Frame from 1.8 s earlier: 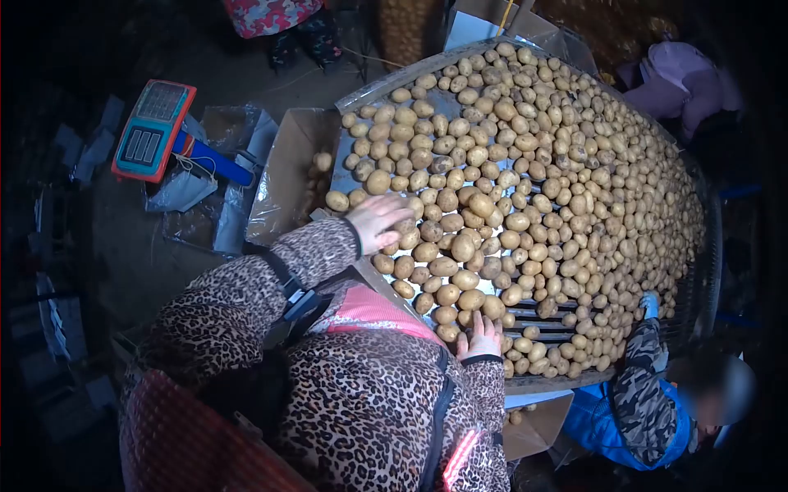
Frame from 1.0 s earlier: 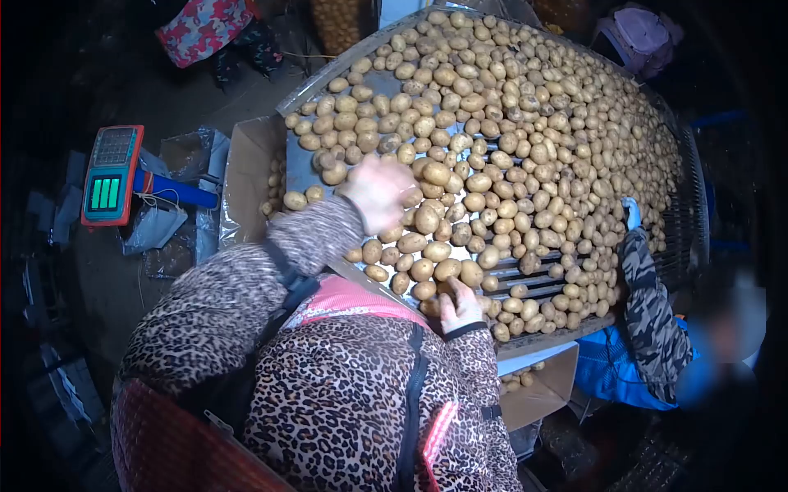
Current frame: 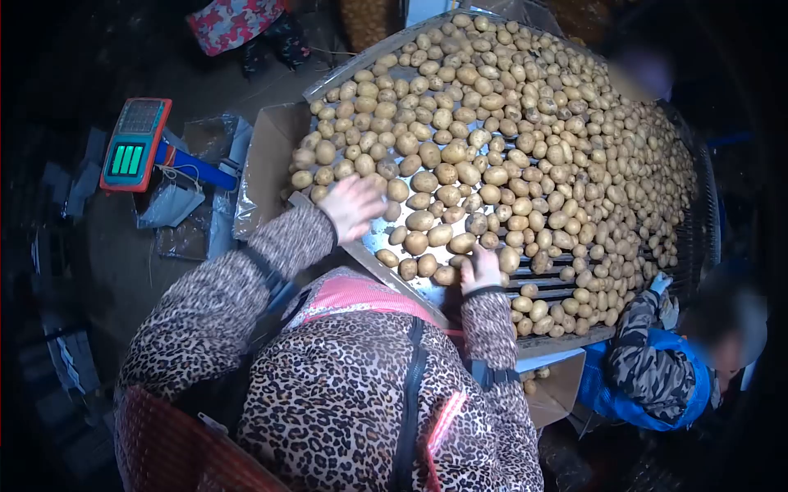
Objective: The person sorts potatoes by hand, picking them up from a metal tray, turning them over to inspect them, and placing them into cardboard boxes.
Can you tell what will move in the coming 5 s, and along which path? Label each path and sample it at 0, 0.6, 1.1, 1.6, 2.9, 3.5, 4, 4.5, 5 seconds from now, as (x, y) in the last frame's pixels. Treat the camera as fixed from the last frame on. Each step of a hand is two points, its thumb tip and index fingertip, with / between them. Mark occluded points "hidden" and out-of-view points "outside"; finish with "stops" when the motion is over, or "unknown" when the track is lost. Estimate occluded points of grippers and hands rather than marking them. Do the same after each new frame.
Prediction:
round yellow potato: hidden (492, 301) (478, 282) (487, 348) (484, 401) outside hidden hidden hidden
round tan potato: hidden (473, 283) (473, 283) (473, 283) (512, 380) hidden hidden hidden hidden
left hand: (367, 232)/(387, 207) (416, 167)/(426, 157) (471, 206)/(478, 184) (415, 238)/(425, 228) (541, 330)/(536, 339) (481, 326)/(493, 324) (489, 316)/(509, 311) (409, 242)/(440, 227) (364, 231)/(383, 205)
right hand: (465, 263)/(473, 248) (479, 316)/(486, 301) (515, 302)/(493, 286) (511, 326)/(497, 328) (520, 398)/(512, 376) outside (437, 481)/(436, 483) (506, 317)/(527, 300) (504, 255)/(512, 253)

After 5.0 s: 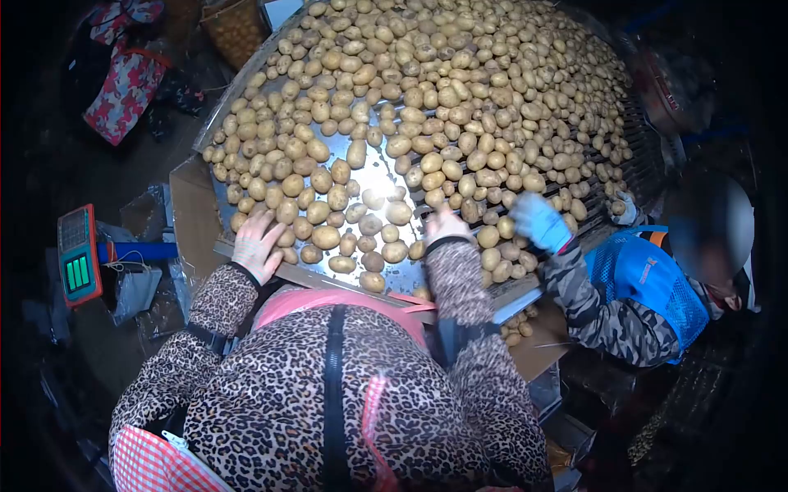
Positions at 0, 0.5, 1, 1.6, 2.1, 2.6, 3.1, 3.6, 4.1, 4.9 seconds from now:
handful of small potatoes: hidden (496, 216) (453, 248) (466, 220) (484, 350) (445, 330) (440, 324) (446, 326) (440, 319) (436, 315)
left hand: (280, 254)/(284, 225) (278, 251)/(287, 227) (298, 245)/(310, 223) (305, 244)/(317, 226) (449, 211)/(444, 204) (461, 204)/(471, 184) (373, 242)/(395, 215) (362, 179)/(388, 167) (372, 161)/(393, 144) (409, 115)/(423, 103)
right hand: (421, 222)/(432, 215) (481, 224)/(481, 216) (452, 236)/(448, 225) (469, 216)/(463, 209) (512, 343)/(499, 325) (476, 326)/(454, 303) (471, 317)/(451, 304) (474, 315)/(453, 312) (467, 306)/(444, 303) (464, 298)/(444, 299)

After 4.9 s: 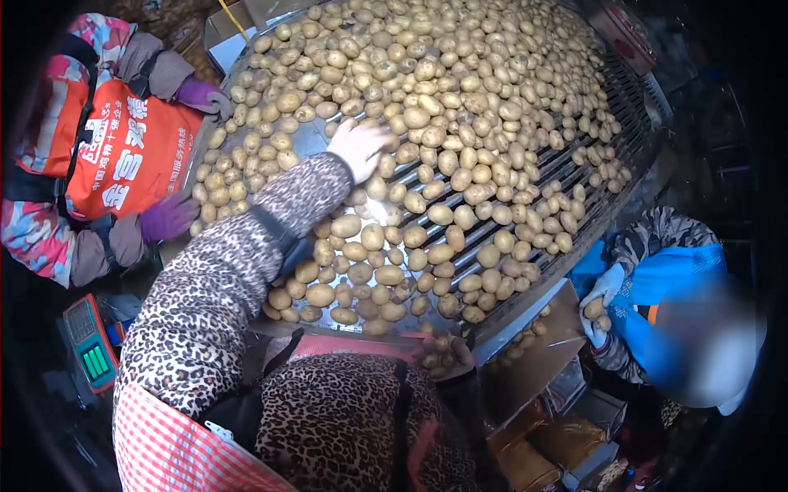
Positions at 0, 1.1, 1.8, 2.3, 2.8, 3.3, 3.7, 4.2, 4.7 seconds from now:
handful of small potatoes: (438, 357) (450, 361) (468, 379) (479, 374) (489, 375) (483, 390) (474, 394) (467, 374) (468, 377)
left hand: (378, 155)/(391, 138) (492, 218)/(503, 184) (501, 156)/(500, 149) (498, 186)/(500, 172) (479, 316)/(477, 310) (446, 349)/(460, 310) (421, 322)/(419, 333) (396, 311)/(430, 311) (463, 373)/(485, 343)
right hand: (463, 336)/(444, 341) (474, 345)/(459, 342) (491, 369)/(470, 362) (499, 366)/(483, 352) (520, 360)/(503, 346) (514, 376)/(494, 365) (506, 380)/(491, 383) (505, 364)/(479, 347) (504, 357)/(478, 343)

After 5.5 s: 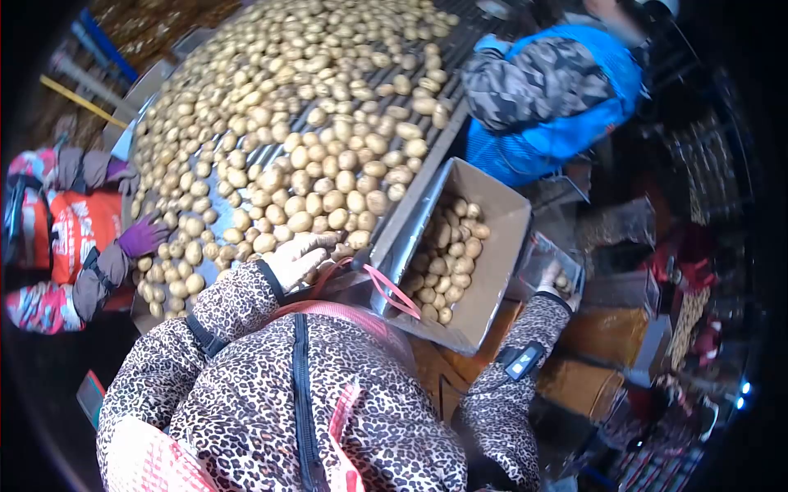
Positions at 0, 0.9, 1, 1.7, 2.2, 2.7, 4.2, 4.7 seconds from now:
handful of small potatoes: hidden hidden hidden (391, 104) (367, 118) (338, 138) (230, 244) (220, 244)
left hand: (322, 255)/(329, 242) (242, 277)/(248, 268) (237, 274)/(244, 264) (243, 264)/(249, 255) (242, 254)/(246, 248) (257, 217)/(265, 212) (227, 241)/(231, 232) (191, 229)/(218, 223)
right hand: (572, 282)/(564, 269) (271, 193)/(266, 178) (315, 150)/(314, 143) (386, 87)/(379, 94) (349, 80)/(352, 75) (329, 122)/(323, 129) (238, 258)/(238, 228) (311, 173)/(327, 145)

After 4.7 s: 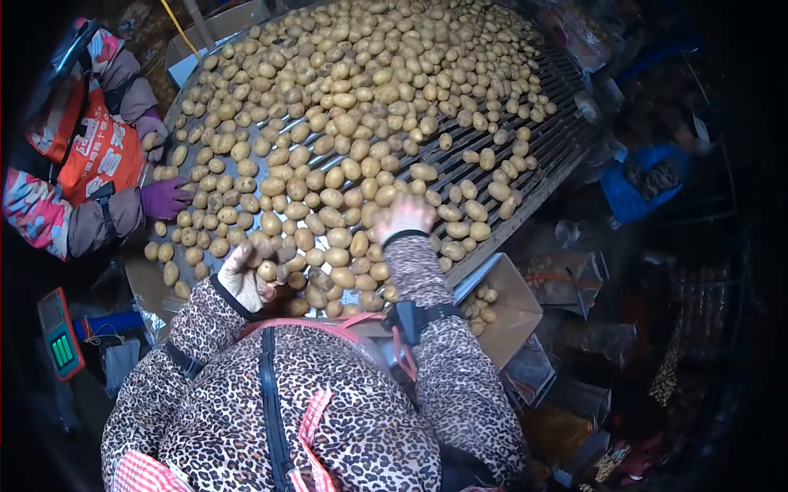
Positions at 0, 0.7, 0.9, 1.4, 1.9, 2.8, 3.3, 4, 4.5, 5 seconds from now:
handful of small potatoes: (267, 267) (250, 285) (255, 278) (261, 275) (260, 283) (264, 271) (388, 346) (506, 397) (545, 398) hidden
pair of oblong potatoes: hidden hidden (446, 141) hidden hidden (347, 251) hidden hidden hidden hidden
left hand: (240, 237)/(272, 243) (247, 258)/(261, 265) (254, 252)/(273, 255) (259, 248)/(276, 253) (257, 252)/(273, 256) (261, 236)/(278, 244) (290, 270)/(311, 269) (365, 299)/(371, 303) (363, 304)/(369, 303) (273, 298)/(281, 295)
right hand: (374, 215)/(399, 191) (461, 155)/(468, 144) (445, 153)/(449, 150) (409, 130)/(412, 114) (405, 141)/(410, 124) (368, 235)/(344, 213) (338, 274)/(316, 266) (527, 414)/(528, 389) (548, 372)/(549, 364) (397, 218)/(401, 208)

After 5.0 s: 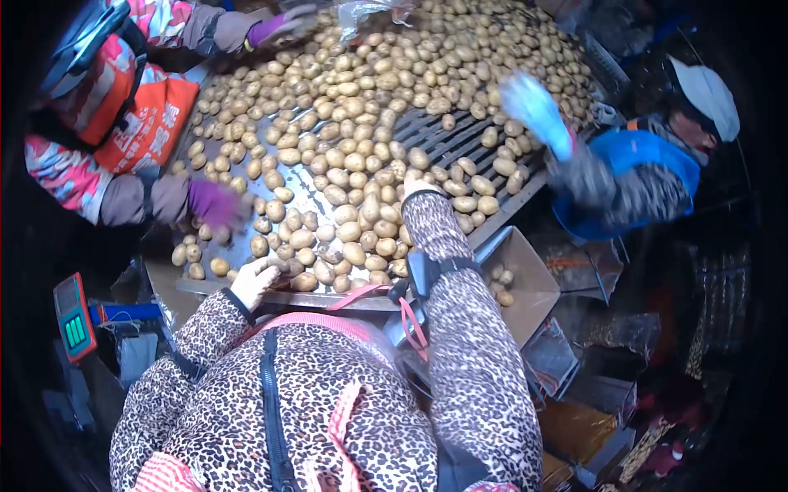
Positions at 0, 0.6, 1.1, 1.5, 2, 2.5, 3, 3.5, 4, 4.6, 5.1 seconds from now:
blemished brown potato: hidden (441, 236) (459, 322) (446, 408) (460, 416) (445, 487) hidden hidden hidden hidden hidden
rough oval potato: hidden hidden hidden hidden hidden hidden hidden hidden (487, 203) (455, 199) (419, 245)
left hand: (277, 269)/(286, 268) (284, 261)/(293, 261) (347, 277)/(351, 277) (378, 305)/(383, 305) (375, 301)/(381, 298) (373, 299)/(379, 298) (360, 271)/(384, 244) (272, 248)/(279, 219) (289, 249)/(300, 234) (272, 259)/(280, 250) (269, 267)/(278, 258)
right hand: (403, 195)/(408, 186) (454, 226)/(430, 215) (472, 339)/(479, 303) (477, 409)/(465, 389) (485, 434)/(487, 410) (462, 482)/(458, 478) (459, 356)/(472, 343) (426, 183)/(437, 178) (372, 216)/(377, 207) (447, 231)/(458, 215) (452, 217)/(422, 207)

